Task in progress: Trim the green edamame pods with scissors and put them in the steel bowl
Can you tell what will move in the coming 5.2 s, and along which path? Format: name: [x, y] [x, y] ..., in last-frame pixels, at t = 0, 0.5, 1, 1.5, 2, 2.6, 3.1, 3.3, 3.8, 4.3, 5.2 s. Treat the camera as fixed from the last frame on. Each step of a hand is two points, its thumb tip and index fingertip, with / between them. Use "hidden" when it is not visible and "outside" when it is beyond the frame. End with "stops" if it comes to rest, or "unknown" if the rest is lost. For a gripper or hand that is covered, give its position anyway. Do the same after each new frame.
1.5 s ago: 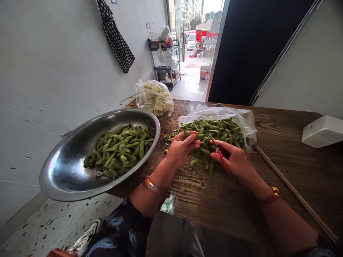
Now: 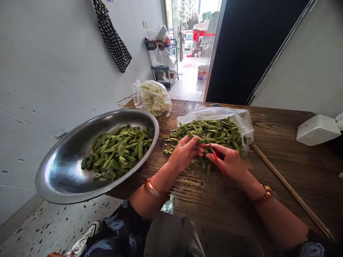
red-handled scissors: [214, 152] [217, 153] [214, 156] [214, 154] [222, 149] [218, 152] [215, 153] [216, 153] [214, 154] [217, 152] [214, 154]
green edamame pod: [195, 138] [197, 140] [204, 147] [201, 146] hidden hidden hidden hidden hidden hidden hidden
green edamame pod: hidden hidden hidden hidden [197, 145] [195, 143] [194, 143] [199, 145] [200, 147] [192, 140] [192, 141]
left hand: [199, 138]/[200, 141] [203, 142]/[204, 145] [212, 147]/[210, 155] [204, 143]/[205, 149] [199, 146]/[201, 143] [206, 144]/[201, 145] [205, 145]/[204, 143] [207, 145]/[206, 146] [211, 148]/[209, 149] [200, 140]/[196, 139] [201, 140]/[198, 140]
right hand: [206, 155]/[206, 146] [208, 155]/[208, 145] [206, 158]/[207, 146] [208, 157]/[206, 147] [213, 148]/[214, 140] [210, 153]/[210, 142] [209, 156]/[210, 145] [208, 156]/[209, 145] [207, 157]/[206, 147] [209, 154]/[208, 145] [207, 156]/[207, 148]

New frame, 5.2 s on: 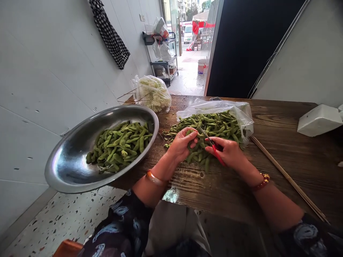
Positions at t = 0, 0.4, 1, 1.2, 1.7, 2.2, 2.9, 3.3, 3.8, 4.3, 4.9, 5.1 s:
red-handled scissors: [213, 146] [221, 143] [217, 143] [217, 142] [215, 144] [215, 145] [216, 143] [216, 144] [216, 144] [218, 143] stops
green edamame pod: [191, 133] [188, 143] hidden hidden hidden hidden hidden hidden hidden hidden hidden hidden
green edamame pod: hidden hidden hidden [198, 139] [200, 136] [202, 138] [191, 132] [194, 133] [198, 134] [187, 132] hidden hidden
green edamame pod: hidden hidden hidden hidden hidden hidden hidden hidden hidden hidden [195, 138] [188, 133]
left hand: [200, 133]/[196, 133] [193, 132]/[193, 132] [204, 143]/[201, 140] [203, 142]/[202, 141] [206, 138]/[204, 138] [208, 141]/[206, 140] [198, 132]/[193, 134] [200, 134]/[196, 135] [200, 133]/[196, 135] [195, 131]/[192, 133] [199, 141]/[199, 140] [198, 133]/[195, 134]
right hand: [206, 149]/[206, 141] [212, 141]/[211, 135] [209, 144]/[210, 136] [209, 143]/[210, 135] [208, 147]/[208, 136] [208, 148]/[207, 139] [209, 145]/[209, 136] [208, 147]/[209, 137] [208, 145]/[208, 138] [210, 144]/[210, 136] stops

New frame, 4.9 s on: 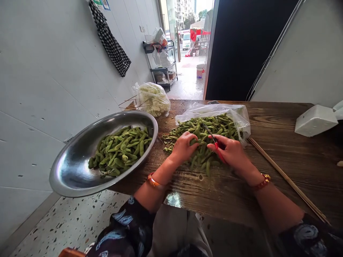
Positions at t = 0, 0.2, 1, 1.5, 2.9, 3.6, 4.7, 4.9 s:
green edamame pod: [194, 141] [187, 136] [194, 141] [196, 142] [195, 139] [189, 139] hidden hidden
left hand: [198, 144]/[197, 143] [196, 136]/[193, 137] [204, 140]/[203, 145] [206, 143]/[205, 145] [202, 139]/[199, 138] [196, 131]/[193, 132] [194, 147]/[195, 146] [197, 143]/[197, 146]
right hand: [208, 145]/[209, 137] [208, 145]/[209, 137] [205, 152]/[205, 141] [205, 152]/[203, 142] [206, 149]/[205, 141] [214, 140]/[214, 135] stops

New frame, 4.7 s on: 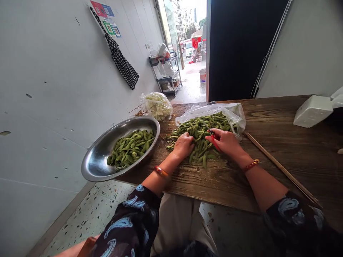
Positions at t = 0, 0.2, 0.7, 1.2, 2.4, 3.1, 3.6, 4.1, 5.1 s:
red-handled scissors: [213, 138] [212, 138] [213, 136] [222, 131] [210, 141] [205, 146] [205, 145] stops
green edamame pod: hidden [192, 139] [193, 132] hidden [189, 132] [195, 139] [194, 138] [188, 134] [188, 136]
left hand: [192, 144]/[193, 143] [194, 140]/[194, 143] [193, 138]/[193, 143] [205, 154]/[207, 154] [192, 135]/[193, 136] [197, 139]/[198, 140] [196, 139]/[197, 142] [189, 134]/[187, 134] [188, 132]/[187, 136]
right hand: [206, 137]/[208, 132] [206, 136]/[207, 131] [205, 137]/[207, 132] [213, 130]/[216, 125] [203, 142]/[204, 135] [200, 149]/[200, 140] [199, 149]/[200, 143] [201, 146]/[202, 137] [201, 145]/[202, 138]

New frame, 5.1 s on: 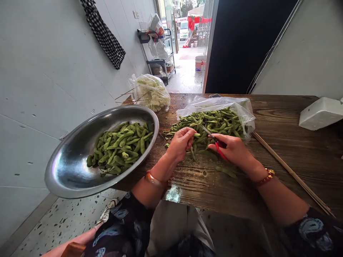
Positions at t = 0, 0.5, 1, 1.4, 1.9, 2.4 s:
red-handled scissors: [216, 143] [222, 140] [221, 140] [217, 144] [213, 147] [217, 143]
green edamame pod: hidden hidden [200, 144] [196, 138] [202, 139] [194, 136]
left hand: [197, 130]/[194, 134] [195, 144]/[197, 145] [199, 145]/[198, 146] [202, 136]/[200, 137] [209, 141]/[207, 143] [198, 132]/[194, 133]
right hand: [209, 146]/[209, 137] [214, 141]/[215, 131] [213, 141]/[214, 131] [210, 147]/[209, 137] [207, 151]/[206, 140] [209, 146]/[209, 136]

